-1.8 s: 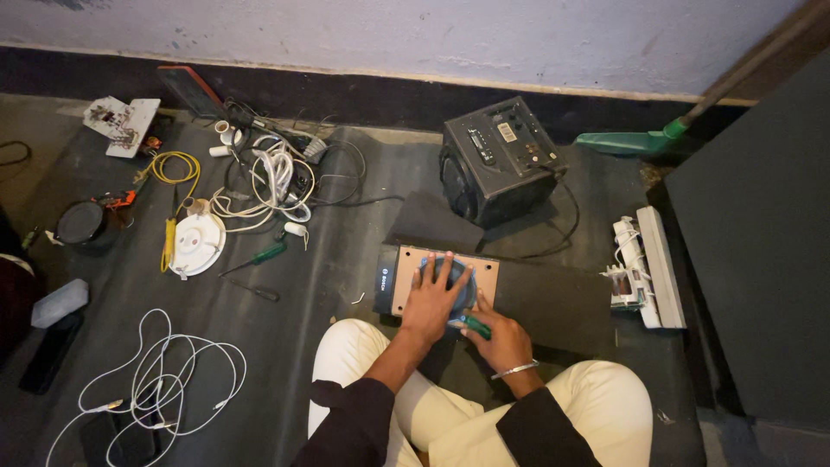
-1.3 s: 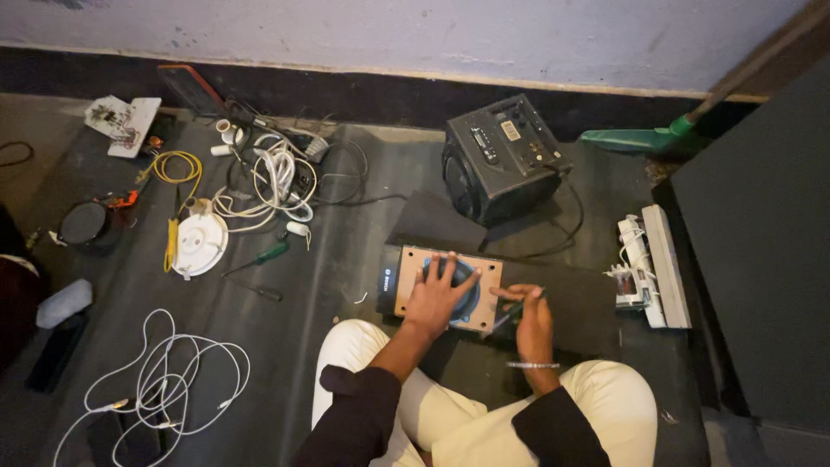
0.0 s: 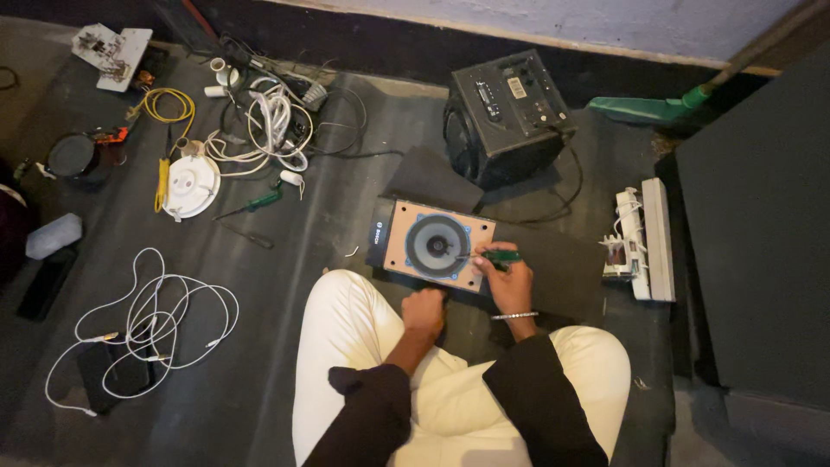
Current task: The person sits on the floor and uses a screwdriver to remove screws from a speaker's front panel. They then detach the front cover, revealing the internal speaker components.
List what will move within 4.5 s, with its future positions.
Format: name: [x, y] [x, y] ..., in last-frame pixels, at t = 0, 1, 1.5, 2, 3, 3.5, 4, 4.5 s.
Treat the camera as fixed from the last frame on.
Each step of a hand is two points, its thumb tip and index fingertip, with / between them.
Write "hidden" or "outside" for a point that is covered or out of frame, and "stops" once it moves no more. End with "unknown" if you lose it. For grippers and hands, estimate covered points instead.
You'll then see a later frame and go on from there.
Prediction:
green-handled screwdriver: [493, 257] [486, 257] [484, 260] [478, 268] [471, 268] [440, 283] [409, 298] [411, 298]
left hand: [437, 300]/[438, 303] [444, 281]/[438, 274] [442, 282]/[439, 278] [440, 283]/[440, 281] [433, 284]/[442, 273] [437, 288]/[436, 270] [432, 278]/[433, 273] [432, 278]/[440, 275]
right hand: [479, 259]/[487, 248] [477, 260]/[482, 249] [471, 266]/[476, 253] [468, 274]/[471, 264] [462, 274]/[487, 246] [440, 289]/[432, 275] [408, 315]/[388, 304] [412, 312]/[390, 304]

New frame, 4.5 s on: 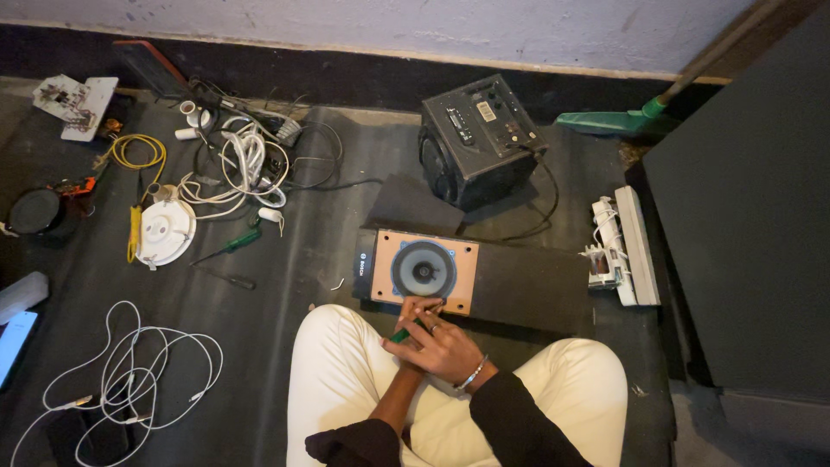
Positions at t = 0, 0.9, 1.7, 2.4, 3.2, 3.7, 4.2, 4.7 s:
green-handled screwdriver: [405, 332] [420, 317] hidden hidden hidden hidden hidden [420, 321]
left hand: [423, 308]/[430, 303] [441, 314]/[435, 305] [424, 310]/[427, 301] [433, 318]/[428, 303] stops
right hand: [406, 346]/[383, 341] [429, 328]/[413, 320] [437, 327]/[419, 315] [434, 332]/[424, 318] [432, 331]/[421, 321] [430, 326]/[424, 317] [438, 331]/[424, 316] [438, 332]/[429, 316]

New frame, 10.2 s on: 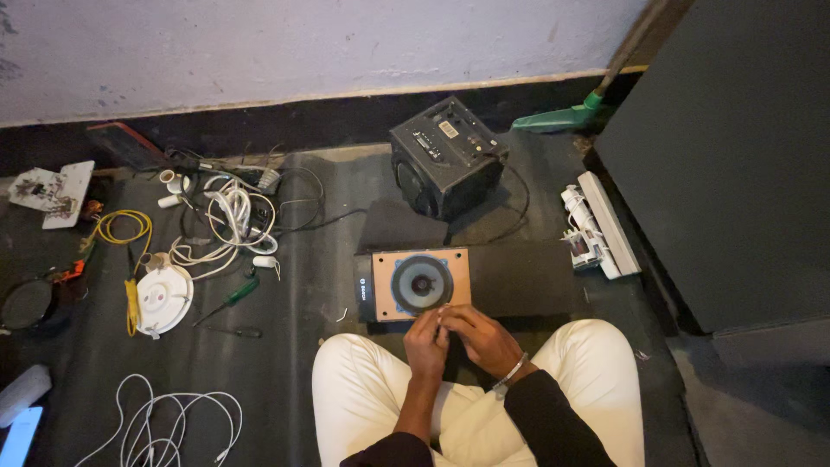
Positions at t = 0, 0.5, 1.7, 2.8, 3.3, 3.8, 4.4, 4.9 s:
right hand: [461, 331]/[444, 319] [450, 333]/[441, 320] [455, 329]/[447, 321] [456, 330]/[443, 323] [443, 324]/[444, 313] [458, 329]/[445, 322] [456, 329]/[449, 318] [452, 328]/[446, 317]

